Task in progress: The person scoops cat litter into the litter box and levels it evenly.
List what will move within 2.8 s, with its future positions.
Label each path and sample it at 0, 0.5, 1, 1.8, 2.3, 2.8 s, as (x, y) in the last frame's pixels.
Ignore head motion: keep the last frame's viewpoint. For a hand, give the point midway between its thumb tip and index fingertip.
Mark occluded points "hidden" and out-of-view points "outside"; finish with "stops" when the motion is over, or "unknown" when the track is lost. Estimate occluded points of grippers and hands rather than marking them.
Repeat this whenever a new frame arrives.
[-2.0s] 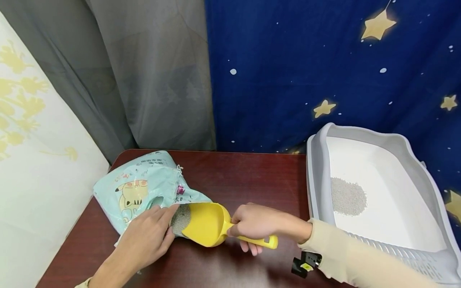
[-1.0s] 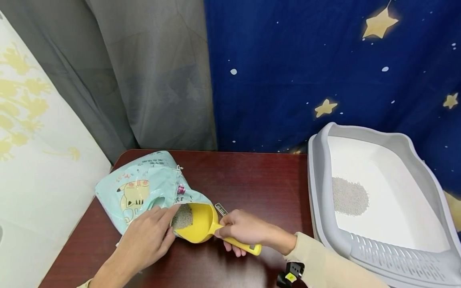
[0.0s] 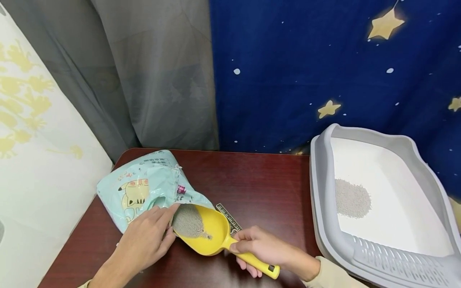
yellow plastic scoop: (215, 234) (219, 239) (224, 242) (243, 249) (275, 229) (306, 209)
right hand: (227, 255) (234, 260) (241, 263) (271, 275) (297, 259) (328, 241)

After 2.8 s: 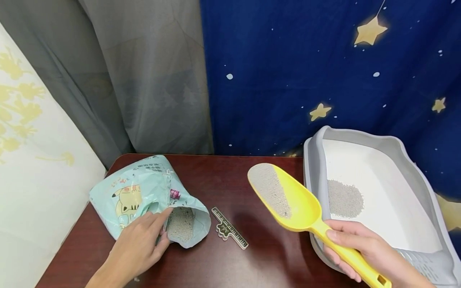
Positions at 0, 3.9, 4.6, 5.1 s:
yellow plastic scoop: (300, 209) hidden (363, 209) (364, 214)

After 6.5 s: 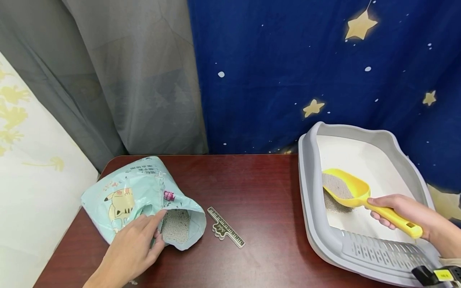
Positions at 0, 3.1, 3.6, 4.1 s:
yellow plastic scoop: (355, 193) hidden hidden (362, 181)

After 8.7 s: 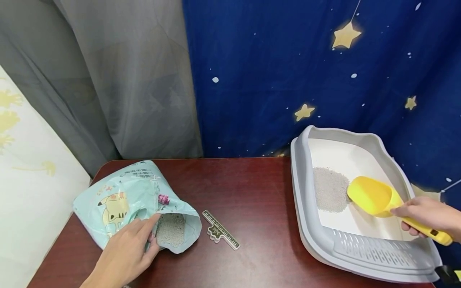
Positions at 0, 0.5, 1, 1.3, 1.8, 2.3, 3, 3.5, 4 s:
yellow plastic scoop: hidden hidden (370, 188) (367, 180) (356, 172) (337, 164) (299, 165) (278, 175) (262, 185)

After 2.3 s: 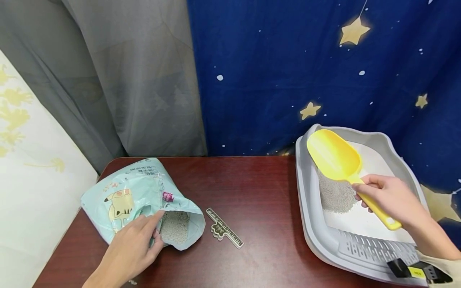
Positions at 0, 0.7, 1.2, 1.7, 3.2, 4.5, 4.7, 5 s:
yellow plastic scoop: (343, 163) (303, 165) (282, 174) (266, 184) (252, 191) (254, 189) stops
right hand: (351, 190) (314, 191) (294, 200) (277, 210) (255, 213) (257, 214) (258, 215) (261, 216)

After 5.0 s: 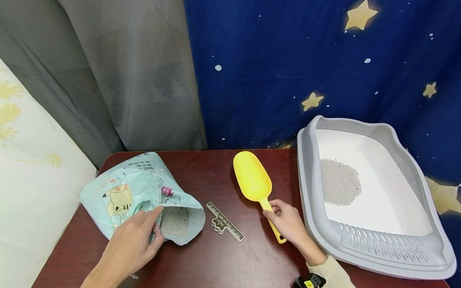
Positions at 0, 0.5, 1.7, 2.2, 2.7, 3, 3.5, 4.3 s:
right hand: (262, 211) (267, 214) (268, 216) (265, 210) (256, 208) (241, 205) (207, 204) (189, 209)

